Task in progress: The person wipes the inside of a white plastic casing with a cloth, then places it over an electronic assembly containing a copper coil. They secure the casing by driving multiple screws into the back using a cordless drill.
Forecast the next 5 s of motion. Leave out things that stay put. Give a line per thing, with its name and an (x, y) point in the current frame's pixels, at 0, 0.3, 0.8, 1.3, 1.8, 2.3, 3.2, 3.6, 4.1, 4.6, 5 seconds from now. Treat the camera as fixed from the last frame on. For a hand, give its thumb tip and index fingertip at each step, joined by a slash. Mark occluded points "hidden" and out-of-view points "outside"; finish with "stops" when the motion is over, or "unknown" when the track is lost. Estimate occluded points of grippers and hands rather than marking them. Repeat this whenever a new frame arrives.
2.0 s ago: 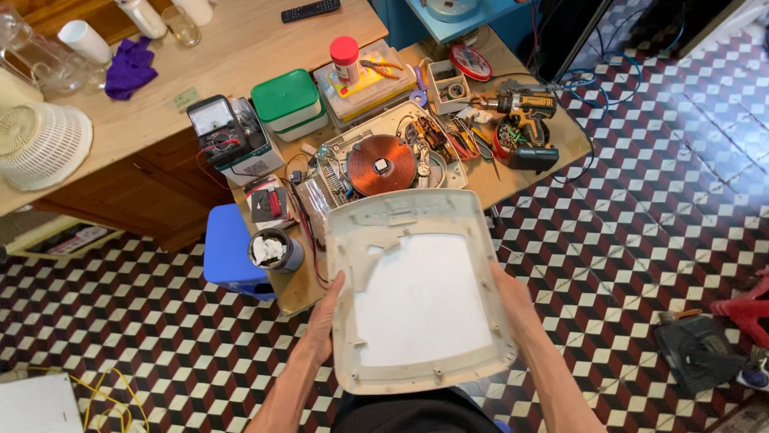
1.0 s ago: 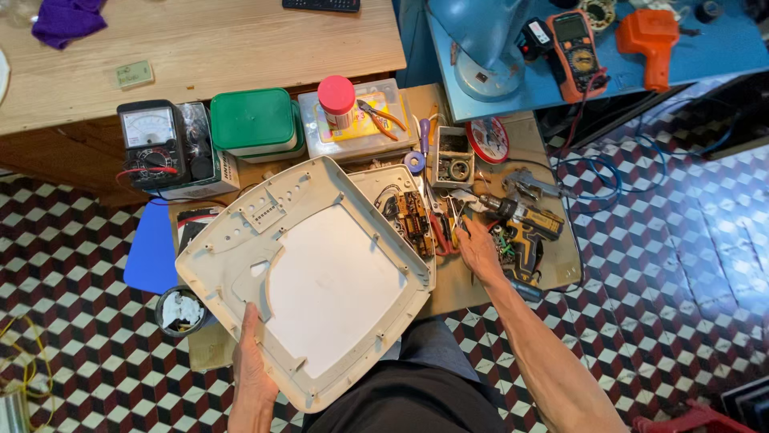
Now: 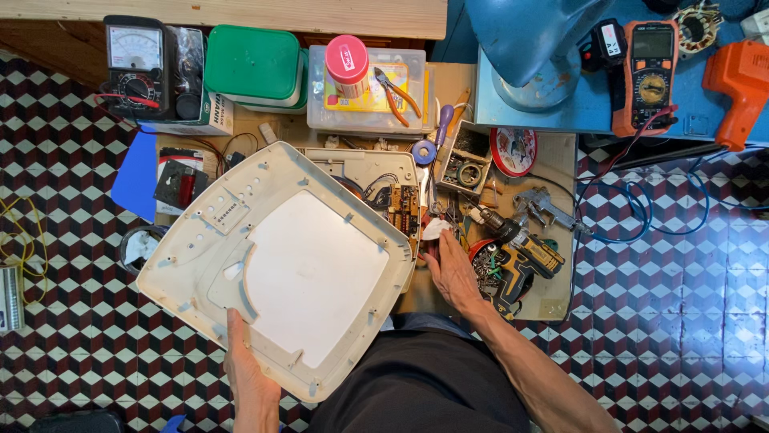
white plastic cooktop casing: (282, 269) (274, 271) (294, 265) (307, 265) (318, 266) (331, 261) (322, 270) (327, 271) (328, 267) (330, 261) (328, 269)
small white wiping cloth: (435, 229) (431, 224) (394, 221) (201, 281) (243, 309) (240, 302) (227, 276) (237, 238) (234, 256) (315, 217) (261, 213)
left hand: (233, 316)/(242, 318) (225, 314)/(247, 303) (226, 312)/(258, 295) (255, 313)/(269, 298) (272, 315)/(284, 304) (276, 318)/(284, 307) (275, 323)/(283, 306) (280, 323)/(288, 306) (281, 318)/(289, 303) (282, 318)/(287, 300) (286, 325)/(292, 308)
right hand: (426, 255)/(444, 231) (433, 233)/(443, 222) (391, 227)/(390, 220) (228, 294)/(207, 282) (246, 303)/(233, 293) (255, 314)/(243, 306) (247, 297)/(232, 283) (249, 249)/(249, 242) (252, 265)/(248, 259) (326, 222)/(329, 216) (269, 222)/(267, 216)

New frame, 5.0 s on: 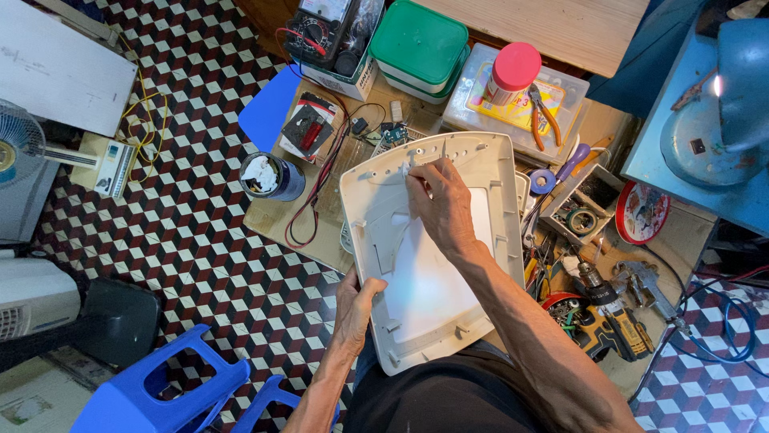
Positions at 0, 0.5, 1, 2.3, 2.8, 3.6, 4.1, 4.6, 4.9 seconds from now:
white plastic cooktop casing: (435, 248) (433, 253) (434, 257) (374, 219) (461, 256) (528, 334) (544, 356) (564, 360) (594, 401)
small white wiping cloth: (406, 172) (412, 183) (378, 178) hidden hidden hidden hidden hidden hidden
silver air spray gun: (643, 284) (643, 284) (643, 284) (643, 284) (643, 284) (714, 306) outside outside (695, 414)
left hand: (381, 282)/(385, 268) (384, 283)/(388, 264) (381, 283)/(387, 270) (327, 255)/(335, 253) (409, 281)/(405, 268) (492, 398)/(482, 375) (503, 428)/(496, 401) (521, 414)/(515, 391) outside/(540, 415)
right hand: (411, 183)/(411, 177) (410, 189)/(413, 190) (378, 188)/(383, 187) (712, 364)/(720, 354) (709, 365)/(707, 360) (743, 346)/(754, 334) outside outside outside

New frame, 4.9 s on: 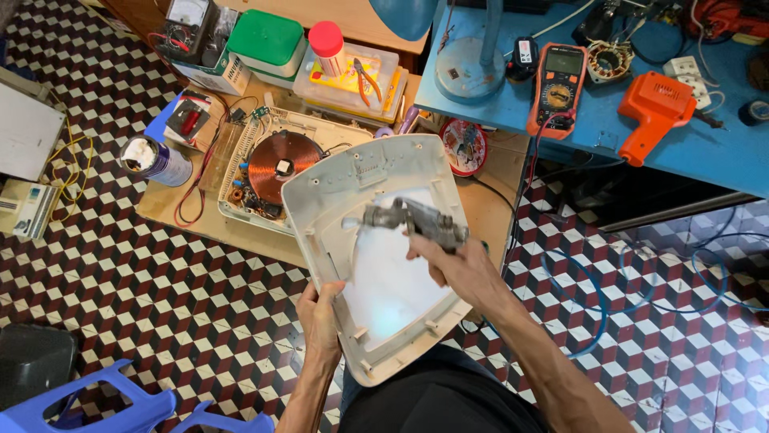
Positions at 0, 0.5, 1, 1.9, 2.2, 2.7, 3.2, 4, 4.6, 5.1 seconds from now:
white plastic cooktop casing: (379, 253) (333, 266) (281, 304) (159, 283) (126, 283) (118, 266) (126, 122) (186, 104) (197, 91) (196, 97)
small white wiping cloth: hidden hidden hidden hidden hidden hidden hidden (377, 164) (332, 155) (329, 164)
silver air spray gun: (421, 221) (509, 224) (484, 191) (448, 182) stops
left hand: (336, 283)/(342, 278) (293, 304)/(296, 296) (251, 369)/(262, 362) (102, 351)/(129, 333) (62, 349)/(89, 336) (56, 314)/(94, 302) (132, 196)/(124, 195) (173, 154)/(178, 149) (188, 150)/(191, 142) (192, 168)/(192, 162)
right hand: (420, 245)/(419, 263) (503, 237)/(494, 245) (481, 190)/(478, 199) (321, 220)/(300, 232) (293, 222)/(284, 237) (263, 234)/(255, 237) (267, 168)/(265, 164) (378, 163)/(383, 165) (336, 153)/(346, 152) (333, 164)/(337, 168)

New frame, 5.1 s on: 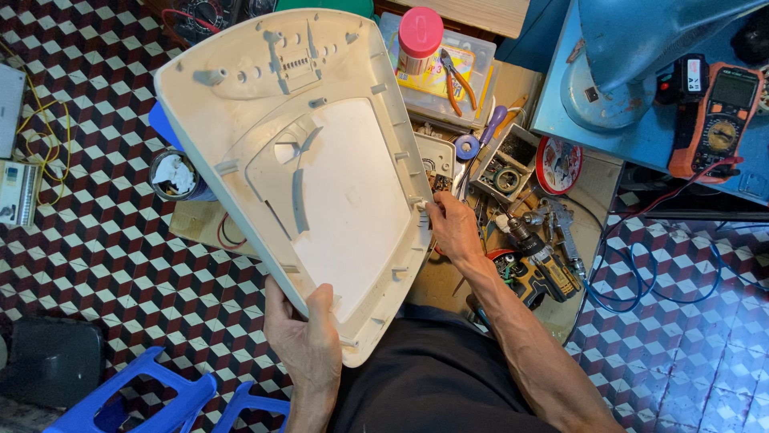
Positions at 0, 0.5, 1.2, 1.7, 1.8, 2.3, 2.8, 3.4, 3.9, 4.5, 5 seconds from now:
white plastic cooktop casing: (306, 180) (322, 191) (330, 190) (325, 202) (314, 203) (300, 224) (333, 241) (329, 223) (329, 218) (329, 209) (317, 195)
small white wiping cloth: (424, 207) (421, 218) (438, 222) (427, 226) (428, 227) (472, 216) hidden hidden hidden hidden hidden
left hand: (323, 289)/(311, 268) (334, 297)/(319, 272) (333, 293)/(316, 263) (326, 300)/(311, 271) (313, 296)/(304, 273) (262, 301)/(261, 276) (281, 307)/(285, 288) (276, 295)/(285, 278) (278, 290)/(284, 271) (277, 287)/(284, 266) (269, 289)/(275, 266)
right hand: (431, 209)/(432, 209) (430, 216)/(433, 221) (445, 222)/(444, 218) (431, 220)/(433, 234) (435, 220)/(437, 232) (474, 215)/(464, 213) (458, 208)/(439, 212) (442, 238)/(437, 213) (446, 236)/(440, 210) (449, 227)/(444, 202) (442, 213)/(433, 193)

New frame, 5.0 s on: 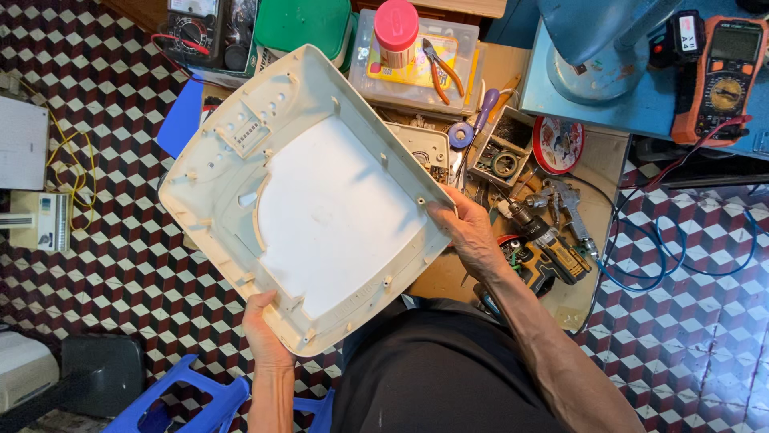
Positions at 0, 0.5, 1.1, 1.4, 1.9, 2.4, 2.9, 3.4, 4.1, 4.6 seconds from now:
white plastic cooktop casing: (308, 200) (283, 188) (277, 152) (302, 163) (297, 207) (306, 198) (489, 227) (409, 239) (273, 216) (235, 166)
left hand: (268, 295)/(275, 272) (259, 295)/(254, 272) (271, 277)/(264, 255) (283, 261)/(273, 230) (265, 294)/(263, 260) (255, 322)/(246, 285) (367, 362)/(345, 321) (321, 342)/(316, 302) (257, 274)/(326, 287) (258, 229)/(318, 245)
right hand: (432, 208)/(423, 189) (425, 206)/(414, 192) (432, 194)/(419, 186) (438, 198)/(425, 176) (406, 228)/(411, 197) (413, 199)/(398, 201) (526, 195)/(490, 181) (497, 210)/(478, 206) (418, 194)/(405, 166) (31, 230)/(133, 26)

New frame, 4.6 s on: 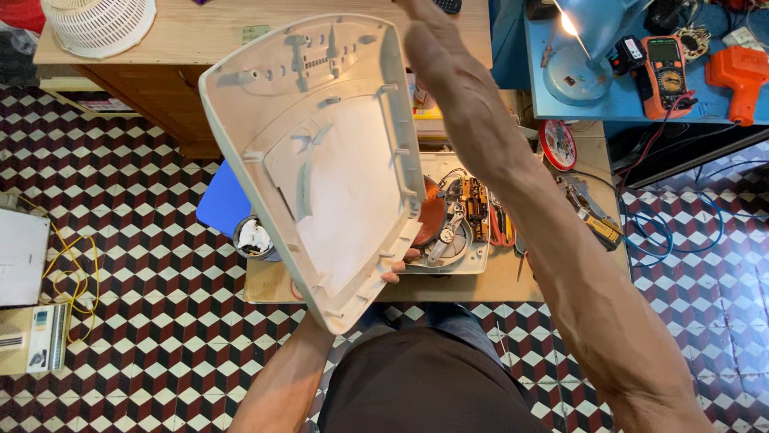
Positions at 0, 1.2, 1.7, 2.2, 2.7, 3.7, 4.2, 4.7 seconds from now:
white plastic cooktop casing: (324, 168) (239, 137) (227, 156) (223, 148) (225, 143) (316, 131) (280, 137) (392, 226)
left hand: (344, 222)/(397, 228) (248, 180)/(297, 185) (277, 199)/(322, 193) (264, 198)/(316, 196) (265, 194)/(327, 209) (244, 158)/(261, 152) (248, 173)/(272, 168) (332, 211)/(311, 209)
right hand: (435, 52)/outside (315, 6)/(284, 7) (216, 5)/outside (219, 9)/outside (228, 33)/outside (365, 43)/outside (276, 41)/(282, 13) (476, 214)/(479, 210)

